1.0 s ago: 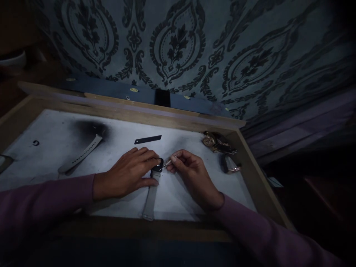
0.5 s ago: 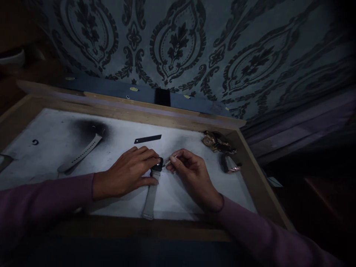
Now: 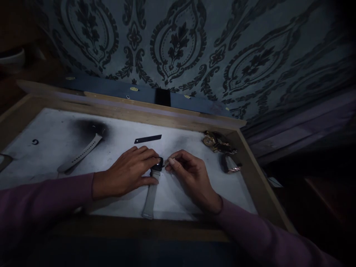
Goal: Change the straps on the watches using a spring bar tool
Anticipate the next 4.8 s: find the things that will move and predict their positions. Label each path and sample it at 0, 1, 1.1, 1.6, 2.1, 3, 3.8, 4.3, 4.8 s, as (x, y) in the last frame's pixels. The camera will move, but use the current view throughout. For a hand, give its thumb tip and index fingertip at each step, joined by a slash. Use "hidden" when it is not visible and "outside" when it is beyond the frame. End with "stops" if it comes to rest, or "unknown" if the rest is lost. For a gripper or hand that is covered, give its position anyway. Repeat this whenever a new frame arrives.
right hand: (168, 159)/(168, 163) (165, 172)/(159, 177) (164, 174)/(157, 179) (165, 166)/(164, 169) (166, 163)/(167, 168) (164, 162)/(169, 168) (164, 161)/(169, 167) (165, 157)/(171, 162) (160, 162)/(165, 168)

